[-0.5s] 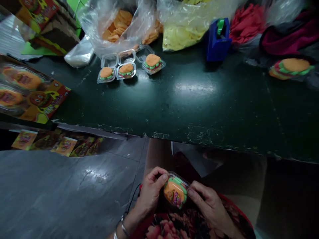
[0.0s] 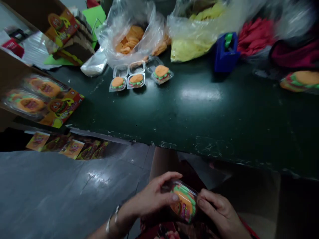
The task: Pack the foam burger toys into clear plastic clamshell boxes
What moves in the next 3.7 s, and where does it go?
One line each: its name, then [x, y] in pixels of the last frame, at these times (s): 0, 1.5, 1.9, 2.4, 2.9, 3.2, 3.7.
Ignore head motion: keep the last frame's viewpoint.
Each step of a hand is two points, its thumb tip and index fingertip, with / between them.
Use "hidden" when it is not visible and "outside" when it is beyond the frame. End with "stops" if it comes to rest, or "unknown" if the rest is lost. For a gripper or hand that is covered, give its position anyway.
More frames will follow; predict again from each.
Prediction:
foam burger in labelled clear clamshell: [183, 201] [195, 115] [199, 115] [196, 119] [193, 119] [193, 120] [194, 121]
left hand: [181, 202]/[184, 179] [201, 103]/[193, 91] [199, 119]/[199, 103] [197, 131]/[207, 108] [195, 135]/[195, 111] [191, 137]/[194, 108] [195, 107]/[192, 111]
right hand: [199, 201]/[209, 219] [208, 121]/[198, 117] [207, 122]/[210, 117] [199, 130]/[194, 106] [200, 130]/[191, 110] [198, 131]/[193, 111] [199, 130]/[201, 110]

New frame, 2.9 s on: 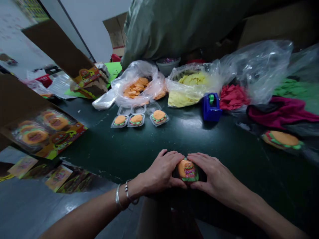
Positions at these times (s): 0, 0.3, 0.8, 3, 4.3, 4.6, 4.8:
foam burger in labelled clear clamshell: [188, 170] [188, 171] [188, 173] outside outside [217, 214] [204, 207]
left hand: [189, 193]/[189, 163] [185, 193]/[188, 159] [188, 161]/[186, 162] outside outside [195, 203]/[199, 197] [203, 208]/[204, 186]
right hand: [195, 183]/[186, 160] [194, 183]/[188, 160] [194, 183]/[194, 164] outside outside [248, 217]/[255, 233] [223, 199]/[235, 210]

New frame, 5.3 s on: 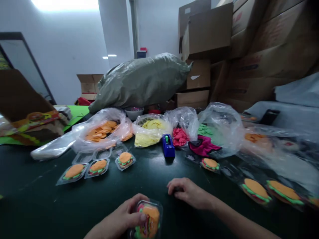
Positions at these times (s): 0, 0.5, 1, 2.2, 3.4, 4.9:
foam burger in labelled clear clamshell: [148, 220] [158, 201] [158, 201] [158, 201] [158, 201] [159, 214]
pink and black cloth: [203, 146] [203, 146] [207, 144] [222, 186] outside outside
left hand: [149, 215]/[154, 205] [148, 172]/[142, 177] [152, 169]/[153, 171] [227, 211]/[234, 206] [273, 200]/[281, 190] [159, 203]/[150, 181]
right hand: [176, 197]/[175, 195] [177, 150]/[175, 154] [208, 127]/[209, 126] [271, 224]/[219, 197] outside outside/[239, 231]

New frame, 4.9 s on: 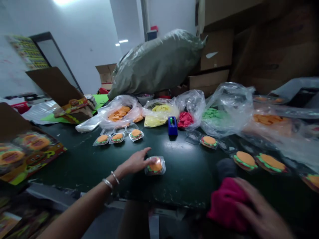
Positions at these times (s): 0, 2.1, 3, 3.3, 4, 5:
foam burger in labelled clear clamshell: [155, 166] [172, 169] stops
pink and black cloth: [228, 200] [174, 148] [131, 144] [131, 146] [123, 162] [84, 147]
foam burger in open clamshell: [102, 139] [102, 139] [102, 139] [102, 139] hidden [62, 171]
foam burger in open clamshell: [118, 137] [118, 137] [118, 137] [118, 137] hidden [79, 179]
left hand: [155, 159]/[151, 148] [148, 167]/[151, 152] [142, 128]/[142, 126] [143, 128]/[143, 126] unknown
right hand: [218, 201]/[217, 186] [169, 142]/[168, 141] [130, 140]/[134, 134] [129, 143]/[130, 137] [123, 161]/[123, 151] [88, 148]/[86, 145]

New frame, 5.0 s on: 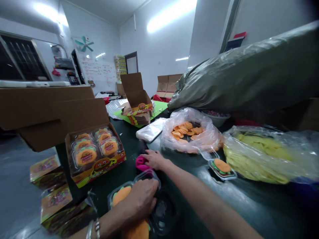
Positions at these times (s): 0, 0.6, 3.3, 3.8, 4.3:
pink and black cloth: [143, 159] [198, 213] hidden [156, 133] [163, 141]
foam burger in open clamshell: [121, 196] [145, 165] [172, 162] stops
foam burger in open clamshell: [137, 230] [162, 179] [188, 180] stops
left hand: [153, 200]/[155, 195] [173, 163]/[171, 158] unknown
right hand: [147, 163]/[145, 156] [199, 213]/[192, 192] unknown

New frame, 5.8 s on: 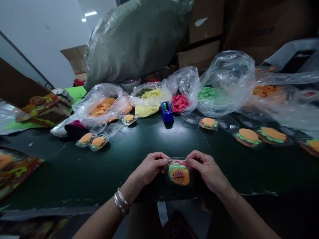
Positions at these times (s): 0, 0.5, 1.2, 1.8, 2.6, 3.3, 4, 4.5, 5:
foam burger in labelled clear clamshell: [179, 173] [181, 161] [165, 169] [162, 173] [141, 160] [140, 162] [143, 165] [141, 165] [141, 159]
left hand: [171, 160]/[169, 162] [171, 166]/[166, 167] [163, 176]/[162, 162] [158, 172]/[159, 163] [127, 157]/[132, 152] [126, 159]/[130, 153] [127, 163]/[132, 155] [127, 163]/[133, 155] [130, 157]/[135, 152]
right hand: [187, 158]/[190, 164] [195, 153]/[196, 159] [178, 168]/[178, 169] [173, 173]/[174, 176] [157, 143]/[159, 146] [159, 127]/[163, 125] [168, 109]/[170, 109] [168, 115]/[169, 115] [165, 119]/[166, 119]

